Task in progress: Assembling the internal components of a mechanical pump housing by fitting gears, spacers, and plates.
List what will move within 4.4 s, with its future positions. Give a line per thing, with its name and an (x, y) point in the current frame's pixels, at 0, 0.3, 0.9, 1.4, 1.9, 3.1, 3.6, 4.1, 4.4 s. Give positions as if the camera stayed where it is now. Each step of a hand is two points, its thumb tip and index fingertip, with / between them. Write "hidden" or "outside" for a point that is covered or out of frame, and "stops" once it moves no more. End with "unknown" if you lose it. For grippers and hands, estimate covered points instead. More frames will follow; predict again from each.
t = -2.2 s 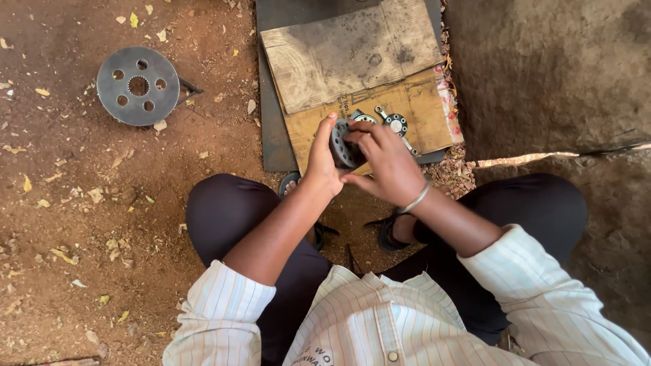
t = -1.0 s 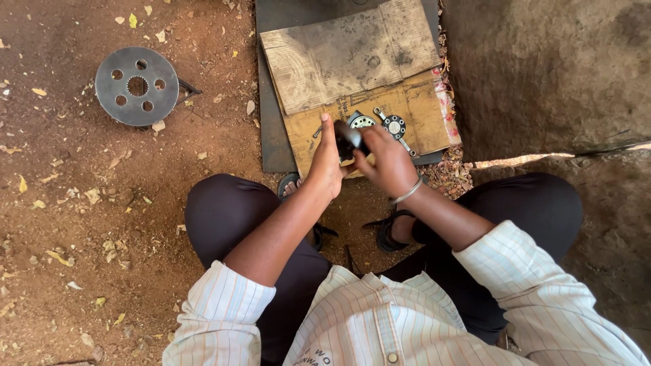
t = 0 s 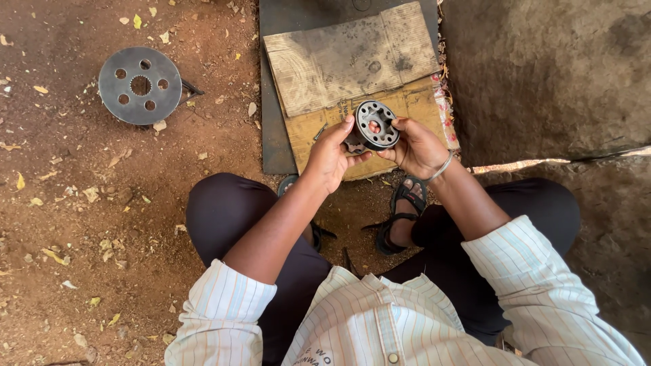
round metal gerotor ring with bolt holes: (376, 125) (376, 125) (376, 126) (371, 133) (367, 139) (354, 140) (353, 138) stops
star-shaped metal inner gear: (354, 143) (356, 144) (356, 147) hidden hidden hidden hidden hidden (376, 138)
left hand: (348, 116)/(360, 123) (347, 117)/(362, 124) (347, 119)/(364, 126) (349, 118)/(363, 128) (365, 133)/(367, 133) (345, 121)/(350, 132) (344, 119)/(350, 131) (338, 117)/(346, 134) (337, 116)/(343, 136)
right hand: (396, 121)/(379, 121) (395, 120)/(379, 122) (397, 121)/(376, 120) (388, 128)/(373, 121) (386, 131)/(371, 123) (364, 150)/(358, 136) (361, 163)/(357, 132) (358, 161)/(360, 128) (362, 155)/(366, 126)

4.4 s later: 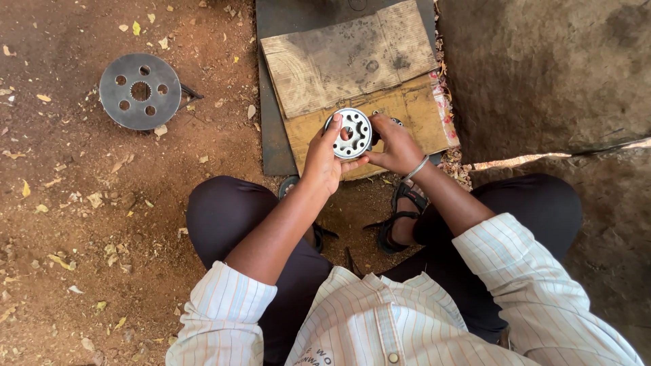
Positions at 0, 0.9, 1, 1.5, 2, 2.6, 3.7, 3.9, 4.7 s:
left hand: (335, 115)/(341, 134) (328, 114)/(342, 129) (326, 114)/(341, 130) (319, 114)/(342, 122) (313, 123)/(340, 134) (312, 123)/(344, 120) (331, 129)/(345, 142) (330, 129)/(343, 145) (330, 130)/(341, 146)
right hand: (361, 154)/(365, 124) (369, 148)/(376, 119) (369, 147)/(377, 118) (371, 149)/(363, 118) (381, 139)/(371, 120) (378, 142)/(375, 126) (375, 163)/(368, 119) (375, 162)/(371, 127) (378, 155)/(376, 130)

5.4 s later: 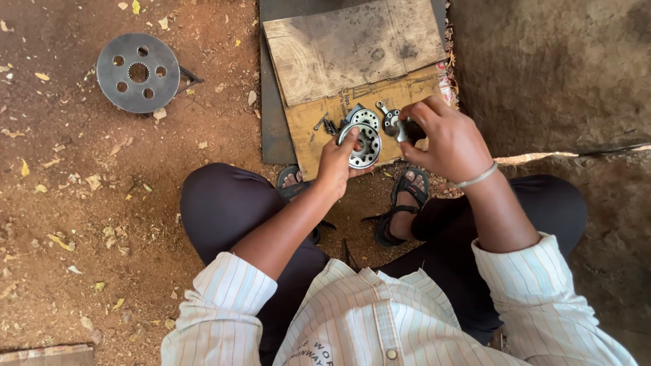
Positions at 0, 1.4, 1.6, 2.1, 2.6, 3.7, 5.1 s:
star-shaped metal inner gear: (408, 130) (375, 151) (373, 151) (367, 152) (367, 147) (369, 142) (368, 140)
left hand: (356, 128)/(360, 139) (355, 127)/(368, 140) (351, 126)/(368, 137) (345, 125)/(366, 131) (341, 123)/(361, 125) (341, 124)/(358, 123) (347, 124)/(361, 123)
right hand: (405, 144)/(406, 117) (375, 163)/(371, 138) (374, 163)/(368, 138) (366, 162)/(360, 137) (360, 158)/(363, 130) (357, 151)/(367, 124) (398, 117)/(393, 103)

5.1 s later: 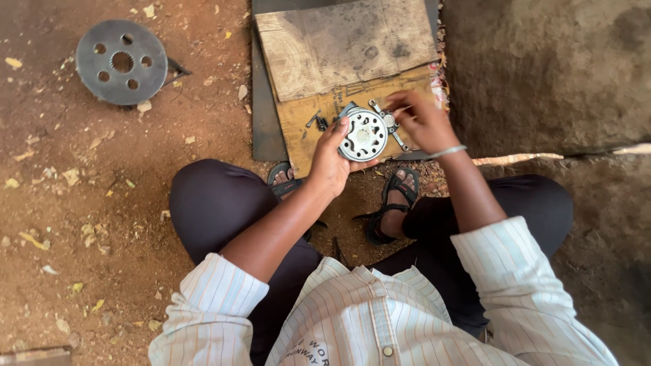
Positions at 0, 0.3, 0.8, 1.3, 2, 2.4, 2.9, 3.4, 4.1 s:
round metal gerotor ring with bolt holes: (362, 135) (370, 138) (368, 137) (368, 135) (375, 133) (374, 133) (373, 131) (364, 131) (363, 137)
star-shaped metal inner gear: (363, 135) (370, 137) (369, 136) (369, 135) (378, 131) (375, 131) (375, 130) (371, 131) (372, 139)
left hand: (344, 119)/(356, 118) (354, 121)/(367, 122) (352, 121)/(362, 115) (353, 123)/(359, 112) (365, 133)/(369, 110) (365, 139)/(365, 107) (364, 139)/(363, 104) (352, 138)/(358, 107) (353, 142)/(357, 113)
right hand: (393, 113)/(388, 99) (368, 147)/(358, 132) (366, 146)/(360, 132) (368, 145)/(362, 132) (368, 141)/(364, 123) (368, 141)/(363, 126) (361, 150)/(360, 126) (375, 152)/(385, 112) (372, 155)/(373, 125)

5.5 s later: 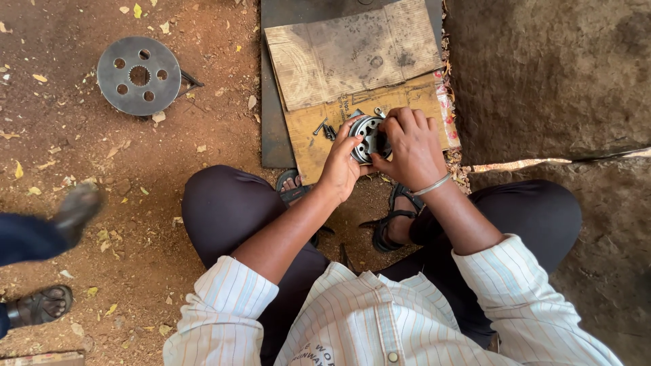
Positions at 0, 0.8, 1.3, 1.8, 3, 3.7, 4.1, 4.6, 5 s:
round metal gerotor ring with bolt holes: (367, 139) (367, 139) (368, 140) (369, 141) (367, 141) (367, 142) (369, 145) (371, 150) (375, 159)
star-shaped metal inner gear: (379, 141) (380, 142) (381, 142) (382, 142) (381, 143) (380, 143) (382, 147) (382, 151) (380, 156)
left hand: (358, 138)/(363, 116) (361, 139)/(368, 118) (365, 144)/(366, 118) (359, 138)/(367, 118) (361, 136)/(369, 118) (360, 137)/(368, 119) (361, 137)/(369, 122) (360, 133)/(371, 125) (365, 135)/(379, 134)
right hand: (375, 157)/(385, 129) (376, 158)/(384, 129) (377, 159)/(383, 130) (378, 157)/(384, 130) (375, 159)/(384, 132) (375, 160)/(382, 132) (375, 160)/(383, 134) (382, 166)/(381, 139) (387, 173)/(378, 146)

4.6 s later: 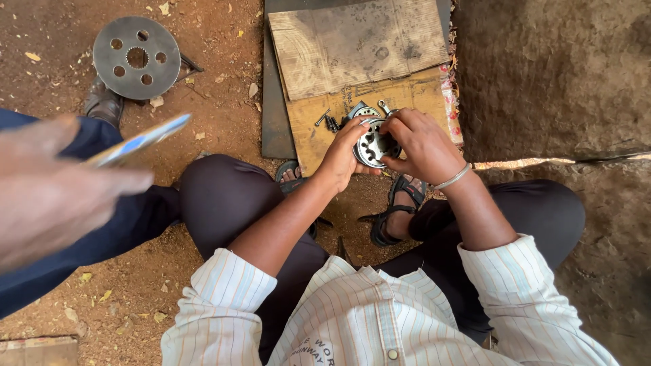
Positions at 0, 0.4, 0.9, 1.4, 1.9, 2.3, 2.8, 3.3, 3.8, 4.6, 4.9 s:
round metal gerotor ring with bolt holes: (374, 143) (378, 153) (378, 154) (380, 156) (384, 152) (381, 137) (372, 136) (356, 120) (350, 118) (319, 77) (313, 73)
star-shaped metal inner gear: (387, 144) (384, 150) (383, 152) (382, 153) (385, 152) (381, 137) (371, 136) (354, 118) (350, 118) (320, 75) (314, 73)
left hand: (364, 126)/(375, 118) (369, 128)/(382, 128) (373, 129)/(386, 131) (371, 128)/(386, 131) (377, 136)/(388, 128) (376, 139)/(378, 113) (371, 131)/(369, 111) (356, 113)/(352, 98) (348, 112)/(344, 99) (315, 70)/(307, 50) (309, 64)/(305, 54)
right hand: (386, 160)/(386, 132) (391, 167)/(382, 140) (395, 168)/(385, 139) (393, 171)/(384, 141) (411, 132)/(413, 109) (407, 141)/(393, 114) (402, 137)/(385, 110) (427, 104)/(419, 86) (410, 121)/(409, 103) (383, 138)/(391, 121) (359, 145)/(364, 126)

